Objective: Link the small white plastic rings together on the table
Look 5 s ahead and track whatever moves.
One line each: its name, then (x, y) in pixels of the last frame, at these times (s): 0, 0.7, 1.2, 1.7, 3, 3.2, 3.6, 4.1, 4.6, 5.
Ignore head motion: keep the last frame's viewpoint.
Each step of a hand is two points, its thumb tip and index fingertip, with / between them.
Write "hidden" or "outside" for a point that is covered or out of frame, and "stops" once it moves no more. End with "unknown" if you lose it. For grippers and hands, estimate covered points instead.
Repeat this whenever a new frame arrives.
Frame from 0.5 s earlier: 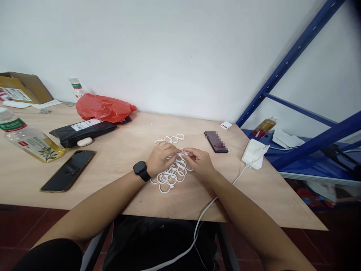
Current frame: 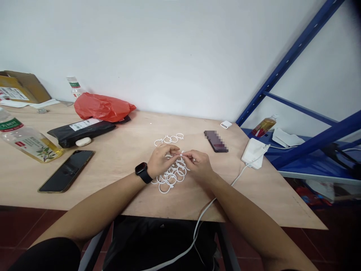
white plastic ring: (174, 139) (174, 139) (174, 139) (174, 139) (174, 139) (174, 139) (170, 141) (168, 142) (182, 153) (183, 154)
white plastic ring: (159, 142) (159, 142) (160, 143) (162, 144) (183, 149) hidden hidden hidden hidden hidden
left hand: (180, 155)/(179, 149) (177, 154)/(176, 155) (165, 148)/(162, 146) (165, 146)/(164, 147) (180, 158)/(179, 148) (174, 149)/(172, 143) (170, 149)/(167, 145) (169, 145)/(168, 146) (179, 162)/(180, 162) (179, 160)/(179, 160)
right hand: (183, 156)/(181, 156) (181, 158)/(180, 160) (182, 191)/(172, 159) (180, 176)/(175, 156) (187, 151)/(183, 151) (183, 155)/(180, 152) (182, 156)/(180, 155) (182, 156)/(180, 153) (187, 151)/(183, 147) (187, 151)/(185, 150)

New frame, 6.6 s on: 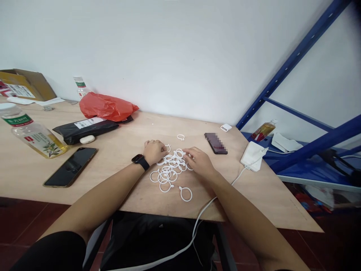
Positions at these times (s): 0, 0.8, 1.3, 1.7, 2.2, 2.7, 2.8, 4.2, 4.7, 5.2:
white plastic ring: (180, 136) (180, 136) (180, 136) (181, 137) (181, 142) (179, 150) (178, 151) hidden hidden hidden
white plastic ring: (186, 194) (186, 194) (186, 194) (186, 194) (186, 194) (186, 194) (186, 194) (181, 181) (184, 169) (184, 170)
left hand: (168, 152)/(165, 152) (180, 160)/(181, 158) (179, 163)/(177, 161) (180, 164)/(177, 161) (179, 153)/(180, 142) (176, 150)/(177, 151) (176, 150)/(177, 151) (174, 152)/(176, 152) (176, 154)/(175, 153) (179, 156)/(178, 154)
right hand: (185, 155)/(182, 152) (189, 151)/(186, 151) (191, 146)/(189, 143) (185, 140)/(179, 137) (185, 145)/(184, 145) (180, 152)/(179, 152) (179, 154)/(179, 152) (179, 179)/(174, 150) (180, 166)/(179, 152) (182, 158)/(181, 158)

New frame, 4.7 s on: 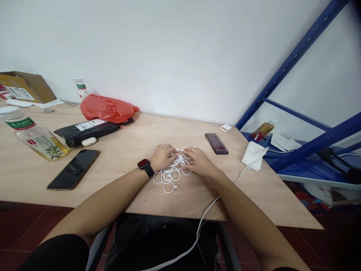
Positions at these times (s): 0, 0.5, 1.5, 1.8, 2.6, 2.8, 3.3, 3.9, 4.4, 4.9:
white plastic ring: hidden (181, 156) (181, 157) (181, 157) (185, 159) (185, 159) (184, 156) (173, 149) (157, 141) (159, 143)
left hand: (178, 155)/(177, 154) (181, 157)/(179, 155) (180, 158)/(182, 157) (183, 158)/(181, 158) (186, 162)/(182, 166) (186, 163)/(182, 165) (185, 160)/(181, 163) (177, 149)/(175, 152) (162, 140)/(158, 138) (183, 158)/(184, 150)
right hand: (182, 166)/(180, 152) (184, 158)/(183, 159) (184, 157)/(182, 157) (185, 157)/(182, 158) (187, 161)/(186, 161) (188, 161)/(186, 161) (189, 158)/(187, 160) (189, 154)/(185, 143) (190, 153)/(188, 150) (184, 156)/(180, 156)

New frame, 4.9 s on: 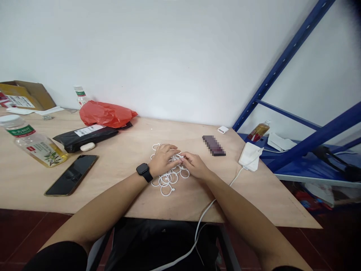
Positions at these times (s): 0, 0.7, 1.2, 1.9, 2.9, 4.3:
white plastic ring: (179, 156) (181, 159) (183, 160) (161, 146) stops
white plastic ring: hidden hidden hidden hidden (180, 157) (190, 155)
left hand: (180, 161)/(181, 152) (181, 161)/(179, 161) (184, 162)/(181, 161) (163, 147)/(164, 146) (180, 159)/(181, 160) (172, 150)/(172, 148)
right hand: (181, 158)/(178, 158) (184, 161)/(180, 164) (187, 159)/(181, 162) (183, 160)/(178, 154) (183, 158)/(180, 157) (193, 152)/(192, 154)

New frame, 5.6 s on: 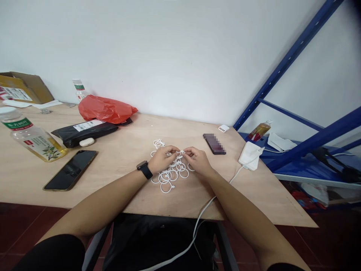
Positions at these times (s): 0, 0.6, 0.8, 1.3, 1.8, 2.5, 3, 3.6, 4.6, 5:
white plastic ring: (180, 154) (178, 154) (175, 154) (168, 147) (163, 143) (162, 139) stops
white plastic ring: hidden hidden hidden hidden (181, 155) (179, 152) (180, 155) (176, 157) (167, 145) (167, 144)
left hand: (178, 152)/(180, 152) (174, 153)/(178, 152) (172, 153)/(177, 154) (163, 142)/(169, 141) (163, 147)/(164, 145) (174, 150)/(177, 146) (176, 153)/(180, 149) (171, 156)/(177, 157) (164, 145)/(166, 140) (173, 153)/(174, 151)
right hand: (184, 154)/(182, 152) (182, 158)/(181, 155) (180, 159)/(179, 157) (182, 157)/(176, 152) (187, 160)/(182, 159) (181, 156)/(179, 158) (180, 156)/(183, 163) (177, 162)/(178, 166) (183, 159)/(178, 156) (185, 155)/(181, 151)

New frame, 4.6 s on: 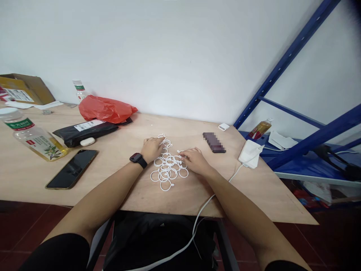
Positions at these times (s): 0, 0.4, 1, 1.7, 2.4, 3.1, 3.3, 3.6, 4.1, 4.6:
white plastic ring: (180, 153) (182, 153) (179, 152) (180, 154) (180, 154) (178, 154) (177, 154) (176, 156) (176, 155) (184, 146)
left hand: (163, 145)/(166, 139) (172, 152)/(174, 150) (178, 157)/(179, 146) (179, 159)/(179, 152) (180, 156)/(179, 157) (175, 156)/(178, 157) (174, 156)/(177, 157) (173, 157)/(177, 158) (172, 155)/(178, 156) (161, 147)/(162, 149)
right hand: (182, 158)/(178, 155) (184, 154)/(180, 150) (182, 154)/(178, 152) (182, 154)/(179, 149) (182, 154)/(180, 154) (180, 155)/(179, 156) (179, 157)/(177, 156) (178, 158)/(176, 158) (178, 158)/(176, 159) (185, 151)/(181, 148)

